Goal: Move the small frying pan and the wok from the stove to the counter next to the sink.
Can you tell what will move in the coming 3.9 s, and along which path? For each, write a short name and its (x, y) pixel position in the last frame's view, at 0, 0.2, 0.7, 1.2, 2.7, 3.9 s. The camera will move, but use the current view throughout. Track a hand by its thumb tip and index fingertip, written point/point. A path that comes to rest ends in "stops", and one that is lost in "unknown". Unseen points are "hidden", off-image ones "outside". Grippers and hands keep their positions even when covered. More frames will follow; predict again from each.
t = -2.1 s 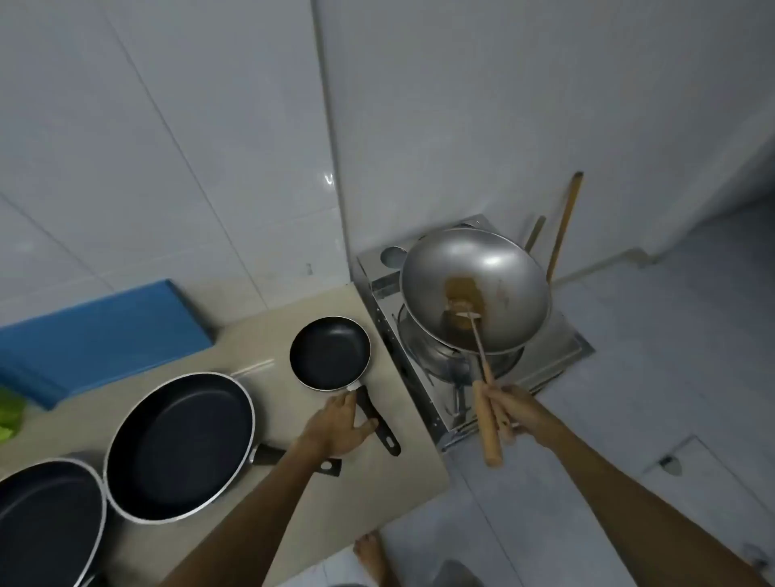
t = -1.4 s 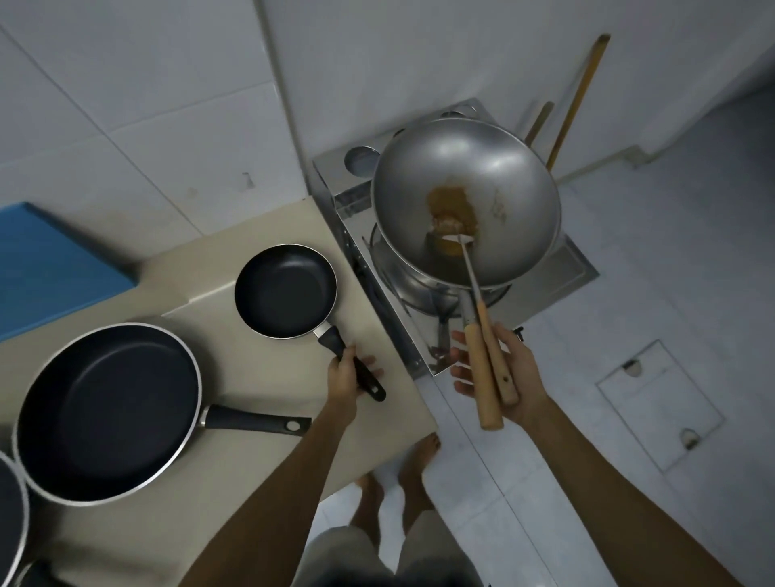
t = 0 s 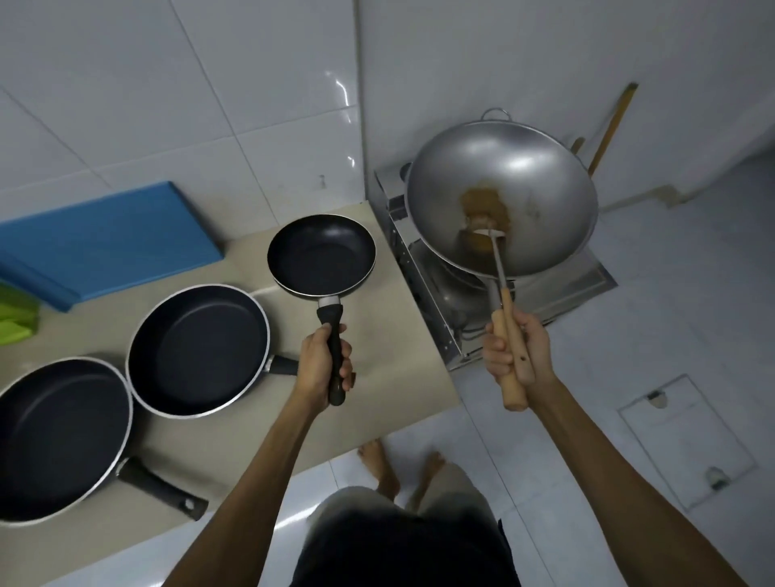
small black frying pan: (322, 257) (296, 275) (113, 477) outside hidden hidden
steel wok with spatula: (501, 200) (495, 202) (332, 300) outside outside outside
left hand: (328, 325)/(347, 330) (305, 359)/(327, 364) outside outside unknown
right hand: (506, 309)/(491, 328) (506, 331)/(488, 353) (398, 453)/(392, 487) outside outside outside

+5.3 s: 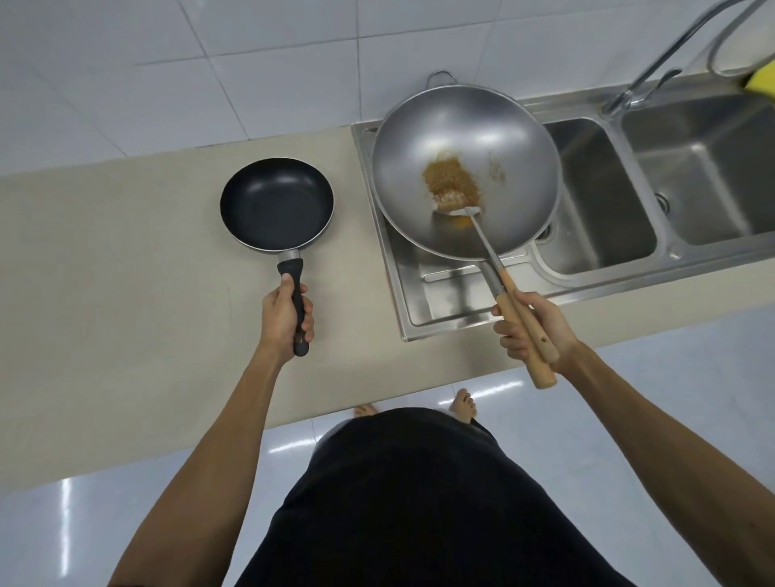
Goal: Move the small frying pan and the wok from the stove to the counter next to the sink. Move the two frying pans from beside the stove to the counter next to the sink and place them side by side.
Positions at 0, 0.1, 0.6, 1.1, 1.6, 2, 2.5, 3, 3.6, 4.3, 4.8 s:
small black frying pan: (277, 206) (280, 206) (283, 215) (284, 219) (261, 213) stops
steel wok with spatula: (466, 173) (468, 176) (466, 176) (468, 179) (465, 183) (444, 187) (394, 180) stops
left hand: (288, 276)/(306, 293) (290, 277)/(308, 294) (293, 282)/(310, 299) (298, 285)/(321, 303) (313, 331)/(341, 357) (389, 347)/(388, 365) (597, 329)/(564, 281) outside outside outside outside
right hand: (510, 295)/(496, 318) (504, 303)/(492, 324) (497, 310)/(491, 330) (493, 308)/(481, 336) (481, 342)/(489, 336) (482, 365)/(495, 340) (673, 345)/(677, 326) outside outside outside outside

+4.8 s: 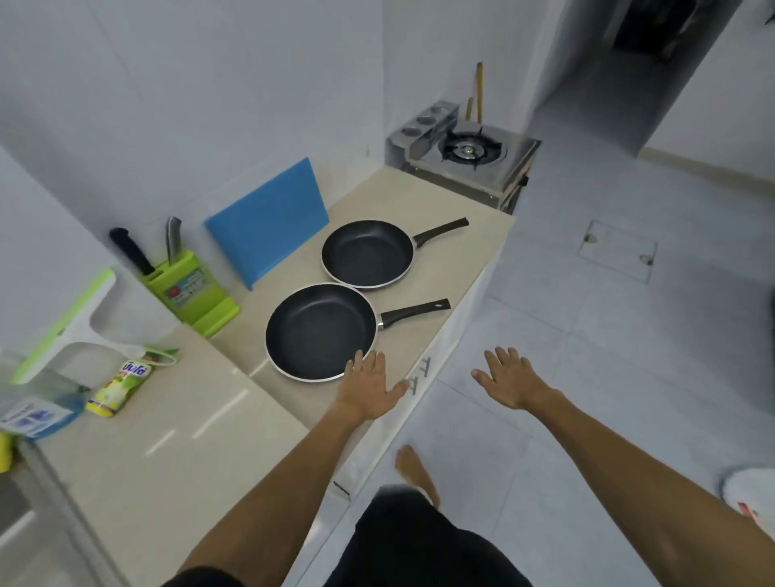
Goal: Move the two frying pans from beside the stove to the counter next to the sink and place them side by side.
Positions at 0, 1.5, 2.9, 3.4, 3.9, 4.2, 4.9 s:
large black frying pan: (321, 332) (321, 332) (320, 319) (315, 301) (259, 376) outside outside
medium black frying pan: (367, 254) (367, 254) (369, 233) (365, 217) (315, 237) (254, 300) outside
left hand: (404, 380)/(377, 353) (436, 281)/(402, 288) (397, 312)/(407, 310) (392, 290)/(403, 291) (384, 358)/(401, 354) (371, 530)/(387, 505) outside
right hand: (477, 370)/(489, 352) (437, 222)/(429, 213) (424, 247)/(433, 261) (422, 222)/(438, 234) (401, 238)/(420, 248) (369, 301)/(393, 312) (173, 549)/(222, 541)

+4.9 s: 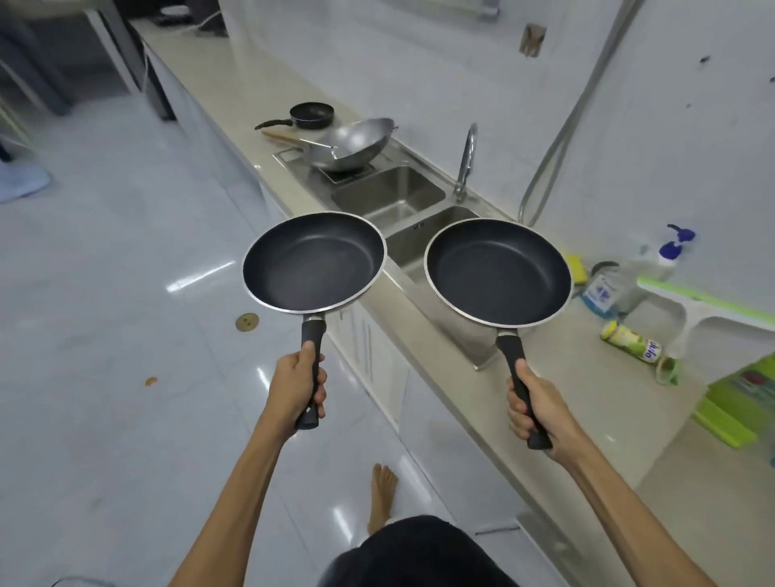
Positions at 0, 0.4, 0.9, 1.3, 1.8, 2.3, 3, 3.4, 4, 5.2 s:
large black frying pan: (315, 263) (250, 173) (166, 117) (127, 90) (115, 59) (125, 46) (169, 37) (208, 40) (225, 42) (239, 55)
medium black frying pan: (499, 272) (398, 176) (301, 110) (253, 92) (226, 67) (224, 62) (217, 61) (234, 62) (250, 64) (261, 70)
left hand: (309, 342)/(323, 362) (253, 233)/(267, 252) (175, 168)/(190, 183) (129, 134)/(144, 149) (117, 98)/(128, 112) (115, 76)/(124, 89) (143, 54)/(146, 66) (178, 53)/(178, 64) (195, 56)/(194, 65) (210, 71)/(208, 81)
right hand: (516, 360)/(514, 392) (419, 229)/(421, 251) (315, 150)/(315, 164) (256, 121)/(256, 136) (222, 91)/(223, 103) (204, 75)/(207, 89) (185, 75)/(179, 85) (203, 78)/(194, 84) (220, 79)/(209, 86) (229, 85)/(221, 95)

